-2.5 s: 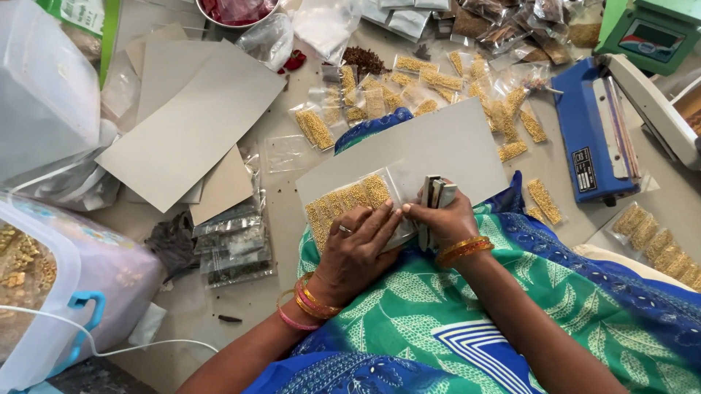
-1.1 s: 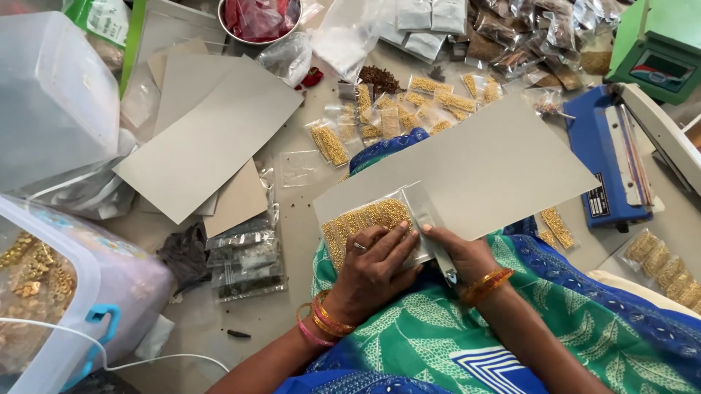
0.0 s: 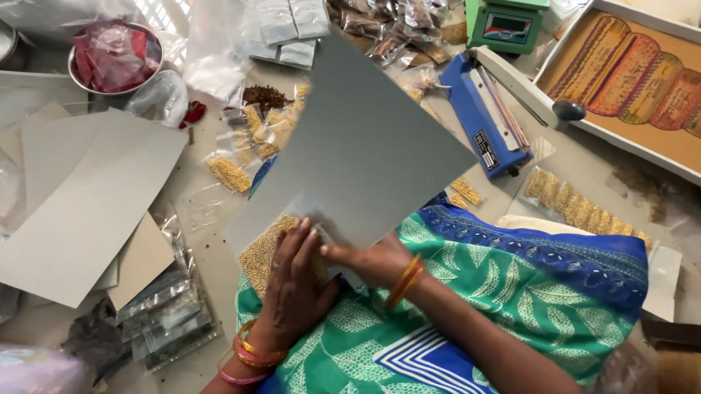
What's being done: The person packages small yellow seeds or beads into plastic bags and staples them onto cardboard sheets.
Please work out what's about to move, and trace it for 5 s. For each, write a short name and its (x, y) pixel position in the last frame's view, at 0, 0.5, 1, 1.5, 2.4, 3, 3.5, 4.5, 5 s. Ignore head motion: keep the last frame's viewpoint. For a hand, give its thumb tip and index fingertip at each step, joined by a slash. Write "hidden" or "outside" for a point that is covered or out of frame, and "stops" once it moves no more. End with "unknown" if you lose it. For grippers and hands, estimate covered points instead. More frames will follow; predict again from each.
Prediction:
left hand: (336, 276)/(312, 232) (329, 257)/(314, 218) (328, 256)/(316, 215) (332, 259)/(317, 217) (328, 261)/(316, 220) (326, 263)/(309, 224) (323, 261)/(310, 227) (327, 261)/(314, 230) (323, 259)/(308, 227)
right hand: (324, 251)/(331, 222) (461, 167)/(462, 163) (438, 189)/(445, 175) (400, 207)/(405, 202) (455, 175)/(466, 161) (451, 170)/(467, 161) (422, 166)/(430, 153) (399, 166)/(407, 145) (330, 220)/(338, 197)

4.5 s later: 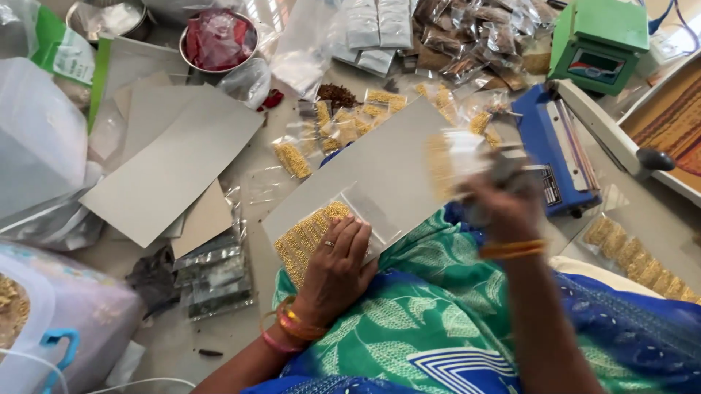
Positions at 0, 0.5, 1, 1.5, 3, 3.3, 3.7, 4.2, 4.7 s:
small yellow seed packet: hidden (507, 197) (507, 197) (507, 197) (507, 197) (507, 197) (502, 193) (494, 187) (484, 180)
left hand: (376, 259)/(370, 226) (372, 257)/(365, 222) (375, 259)/(369, 223) (379, 259)/(369, 223) (387, 276)/(395, 228) (382, 262)/(396, 230) (383, 267)/(395, 236) (384, 265)/(396, 236) (389, 265)/(391, 234)
right hand: (465, 181)/(478, 163) (384, 222)/(395, 201) (423, 219)/(434, 199) (415, 244)/(410, 248) (392, 251)/(387, 235) (467, 251)/(453, 233) (509, 196)/(508, 177) (516, 202)/(516, 181) (507, 171)/(523, 160)

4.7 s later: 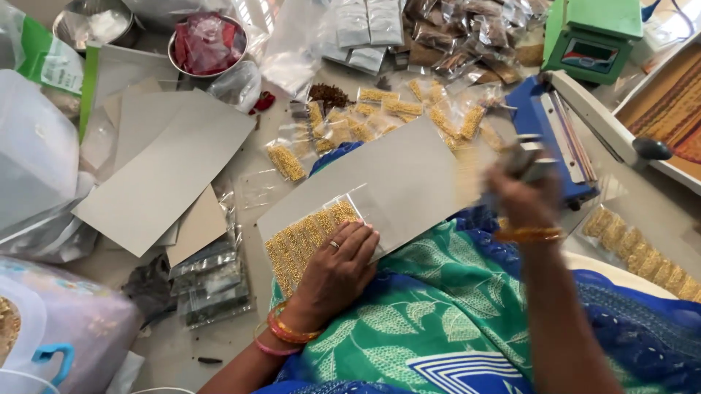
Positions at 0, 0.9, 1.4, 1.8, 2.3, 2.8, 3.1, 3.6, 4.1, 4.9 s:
small yellow seed packet: (469, 175) (354, 216) (358, 216) (358, 218) (363, 222) (385, 222) (379, 222) (380, 222) (378, 222) (351, 210)
left hand: (375, 264)/(376, 233) (372, 260)/(372, 224) (377, 258)/(375, 224) (378, 258)/(374, 224) (379, 267)/(379, 224) (293, 241)/(279, 216) (275, 246)/(267, 226) (301, 241)/(286, 214) (325, 235)/(317, 232) (377, 254)/(388, 231)
right hand: (491, 166)/(507, 155) (399, 209)/(418, 195) (415, 249)/(411, 259) (392, 216)/(385, 228) (393, 238)/(388, 233) (422, 223)/(403, 226) (416, 230)/(406, 233) (424, 226)/(407, 232) (419, 226)/(406, 234) (491, 218)/(494, 216)

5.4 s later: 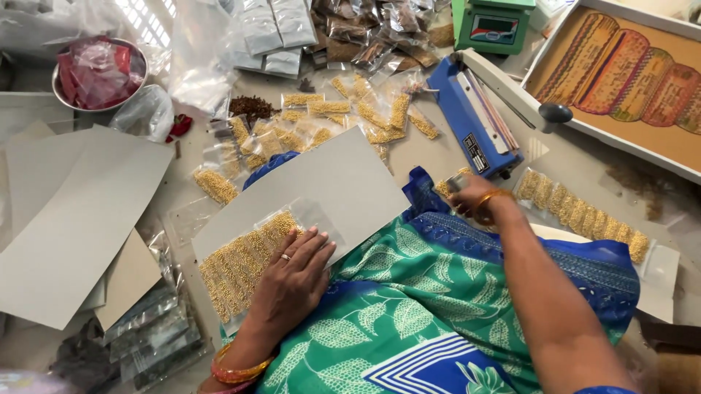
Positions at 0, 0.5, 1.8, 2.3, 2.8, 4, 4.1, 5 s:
small yellow seed packet: (444, 192) (444, 192) (444, 192) (444, 192) (440, 199) (283, 243) (283, 242) (278, 245)
right hand: (453, 200)/(457, 189) (396, 231)/(405, 241) (449, 195)/(444, 176) (459, 200)/(458, 182) (456, 204)/(461, 183) (331, 223)/(346, 200) (330, 219)/(346, 197) (371, 260)/(368, 263)

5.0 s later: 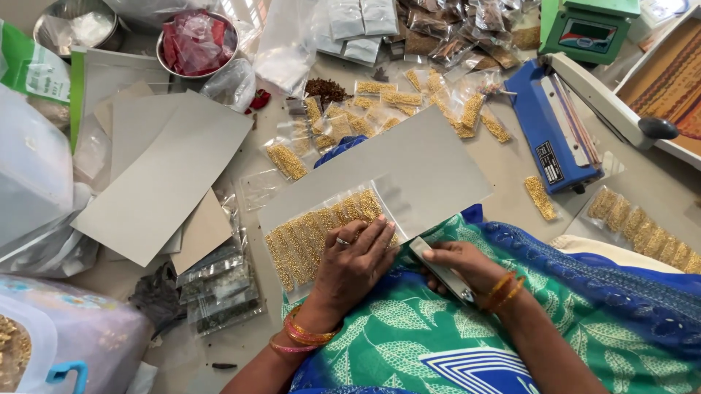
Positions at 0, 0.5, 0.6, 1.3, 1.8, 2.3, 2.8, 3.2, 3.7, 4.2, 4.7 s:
small yellow seed packet: (375, 213) (370, 210) (369, 210) (364, 213) (359, 207) (355, 204) (355, 206) (354, 207) (355, 207) (364, 210) (361, 209)
small yellow seed packet: (495, 126) (495, 126) (495, 126) (495, 126) (495, 126) (493, 124) (488, 140) (500, 195) (482, 197) (485, 195) (489, 192)
right hand: (426, 253)/(419, 257) (404, 212)/(395, 221) (401, 212)/(394, 221) (401, 226)/(399, 211) (535, 198)/(532, 186) (495, 165)/(493, 138) (515, 175)/(526, 167) (523, 202)/(518, 185) (520, 203)/(523, 191) (476, 192)/(489, 201) (501, 179)/(510, 185)

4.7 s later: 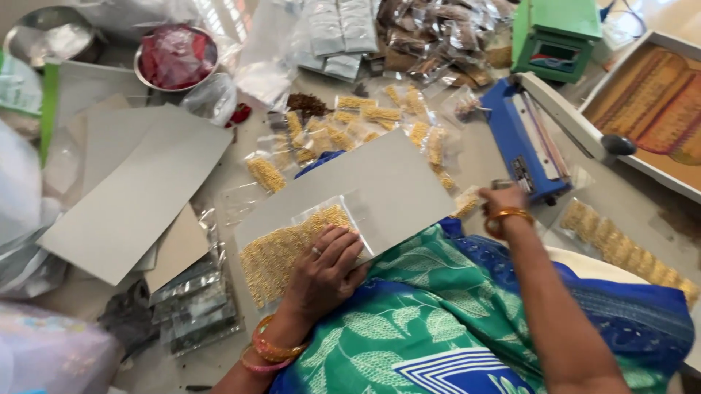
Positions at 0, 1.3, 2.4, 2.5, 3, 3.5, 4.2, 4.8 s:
small yellow seed packet: (467, 202) (352, 219) (348, 227) (348, 224) (347, 219) (346, 217) (354, 221) (351, 216)
left hand: (366, 264)/(360, 242) (365, 270)/(370, 233) (364, 266)/(360, 236) (362, 266)/(360, 236) (366, 261)/(362, 229) (366, 258)/(361, 228) (375, 268)/(375, 228) (379, 263)/(380, 228)
right hand: (478, 189)/(487, 195) (375, 221)/(385, 212) (403, 263)/(392, 263) (403, 259)/(393, 264) (377, 217)/(373, 226) (371, 215)/(367, 223) (387, 248)/(384, 233) (474, 159)/(466, 163)

